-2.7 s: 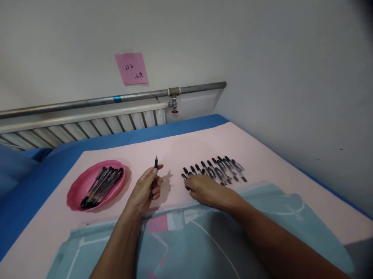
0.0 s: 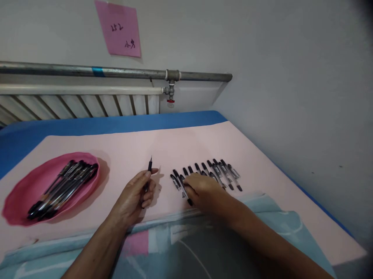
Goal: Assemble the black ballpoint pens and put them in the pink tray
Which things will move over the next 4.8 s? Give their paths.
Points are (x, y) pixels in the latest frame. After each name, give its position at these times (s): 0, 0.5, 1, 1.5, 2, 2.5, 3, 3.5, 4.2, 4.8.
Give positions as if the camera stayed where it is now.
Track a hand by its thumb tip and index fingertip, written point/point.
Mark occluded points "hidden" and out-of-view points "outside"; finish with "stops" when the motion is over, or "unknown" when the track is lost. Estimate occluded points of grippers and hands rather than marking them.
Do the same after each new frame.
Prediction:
clear pen barrel with black grip: (147, 181) (149, 184) (150, 185) (148, 187) (155, 189) (165, 195) (163, 197) (162, 204) (162, 200) (164, 200)
small silver pen tip: hidden hidden hidden (180, 195) (173, 189) (177, 182) stops
left hand: (153, 172)/(157, 170) (154, 174)/(159, 173) (155, 176)/(160, 174) (155, 175)/(160, 175) (161, 182)/(166, 182) (175, 191)/(177, 194) (172, 191)/(177, 195) (167, 195)/(176, 205) (169, 192)/(176, 201) (171, 193)/(176, 203)
right hand: (189, 186)/(187, 191) (185, 201)/(181, 202) (186, 204)/(179, 203) (185, 189)/(184, 193) (179, 195)/(173, 198) (179, 175)/(179, 174) (176, 179)/(177, 178) (179, 185)/(176, 182) (175, 182)/(174, 181) (175, 183)/(175, 182)

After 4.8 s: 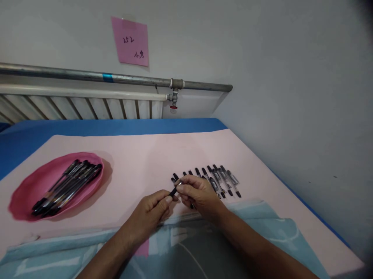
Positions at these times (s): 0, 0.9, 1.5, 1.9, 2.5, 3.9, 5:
left hand: (173, 195)/(177, 205) (174, 197)/(172, 209) (173, 198)/(173, 208) (172, 194)/(172, 206) (171, 194)/(173, 205) (173, 197)/(169, 210) (167, 194)/(167, 205)
right hand: (177, 186)/(177, 185) (176, 184)/(177, 188) (176, 185)/(175, 185) (176, 184)/(173, 183) (175, 185)/(172, 183) (174, 183)/(179, 188) (177, 177)/(174, 180)

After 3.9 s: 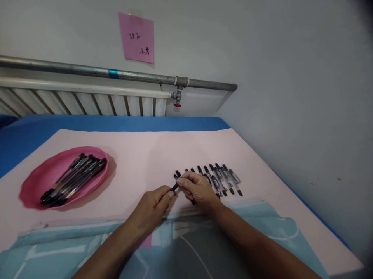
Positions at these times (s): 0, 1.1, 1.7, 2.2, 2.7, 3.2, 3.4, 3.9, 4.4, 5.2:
clear pen barrel with black grip: (166, 196) (164, 193) (159, 191) (161, 192) (162, 192) (161, 194) (161, 195) (160, 193) (129, 174) (72, 181)
clear and black pen cap: hidden hidden hidden (186, 166) (187, 167) (178, 175) (173, 181) (170, 183) (144, 161) hidden
left hand: (177, 192)/(172, 204) (170, 189)/(170, 200) (166, 186)/(167, 195) (168, 188)/(166, 199) (168, 190)/(167, 200) (169, 190)/(171, 197) (170, 190)/(172, 193) (168, 189)/(173, 188) (137, 171)/(141, 165) (108, 161)/(108, 156)
right hand: (178, 179)/(182, 184) (181, 173)/(178, 176) (177, 185)/(175, 183) (187, 166)/(189, 159) (187, 166)/(189, 161) (180, 174)/(181, 169) (177, 178)/(175, 175) (174, 178)/(174, 178) (178, 174)/(178, 167) (182, 192)/(181, 194)

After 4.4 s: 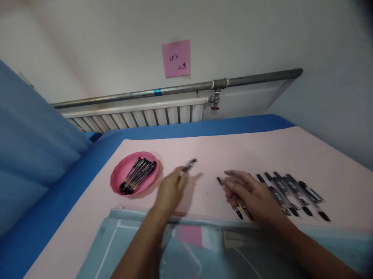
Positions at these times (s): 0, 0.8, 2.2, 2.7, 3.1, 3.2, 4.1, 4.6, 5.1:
clear pen barrel with black grip: (177, 177) (139, 178) hidden hidden hidden hidden hidden hidden hidden
clear pen barrel with black grip: (230, 198) (230, 198) (208, 207) (206, 201) (210, 202) (210, 202) (211, 206) stops
black ink refill: hidden hidden (231, 195) (253, 174) (246, 180) (246, 179) (248, 181) (245, 182) (242, 184)
left hand: (185, 174)/(186, 169) (160, 164)/(159, 160) (219, 191)/(218, 193) (218, 192)/(222, 196) (223, 197)/(225, 208) (223, 197)/(225, 210) (225, 200)/(229, 209) stops
right hand: (227, 180)/(224, 174) (231, 202)/(230, 203) (233, 198)/(227, 193) (250, 175)/(253, 174) (245, 178)/(244, 178) (246, 177)/(244, 177) (247, 183)/(245, 182) (246, 180)/(247, 178) (244, 181)/(245, 179)

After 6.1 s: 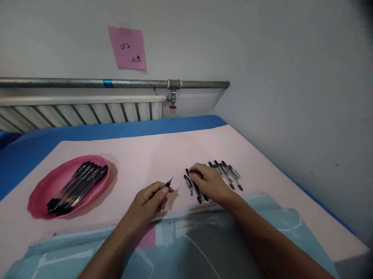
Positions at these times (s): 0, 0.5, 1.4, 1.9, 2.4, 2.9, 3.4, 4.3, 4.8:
clear pen barrel with black grip: (160, 196) (160, 196) (161, 197) (163, 199) (164, 200) (164, 203) stops
small silver pen tip: (192, 195) (189, 190) (183, 182) (180, 186) (181, 189) (178, 195) hidden hidden hidden
left hand: (170, 187)/(174, 194) (170, 188)/(173, 195) (171, 190)/(173, 198) (173, 195)/(176, 204) (174, 197)/(174, 207) (175, 201)/(171, 212) (175, 201)/(174, 211) (178, 203)/(175, 214) (178, 203)/(174, 215)
right hand: (193, 173)/(190, 176) (195, 190)/(191, 192) (186, 185)/(183, 185) (183, 187)/(178, 186) (183, 190)/(178, 189) (181, 196)/(176, 196) (179, 196)/(177, 197) (177, 199)/(179, 202) (177, 198)/(181, 204)

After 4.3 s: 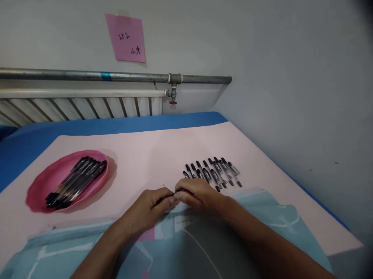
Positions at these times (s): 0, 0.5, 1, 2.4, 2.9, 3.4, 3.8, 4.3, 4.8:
clear and black pen cap: (186, 176) (186, 176) (186, 176) (186, 176) (185, 179) (190, 165) (184, 173) (170, 190) (173, 191)
clear pen barrel with black grip: hidden hidden hidden (190, 181) (190, 181) (190, 181) (187, 184) (180, 183) (183, 182)
left hand: (177, 198)/(174, 209) (177, 198)/(173, 210) (176, 198)/(173, 209) (170, 193)/(167, 203) (169, 192)/(168, 202) (170, 192)/(175, 193) (171, 192)/(176, 194) (173, 195)/(172, 197) (172, 192)/(176, 197)
right hand: (176, 195)/(178, 197) (176, 193)/(180, 199) (176, 193)/(178, 197) (193, 169)/(192, 171) (189, 185)/(186, 181) (191, 170)/(192, 163) (185, 176)/(185, 169) (175, 188)/(175, 190) (172, 186)/(179, 196)

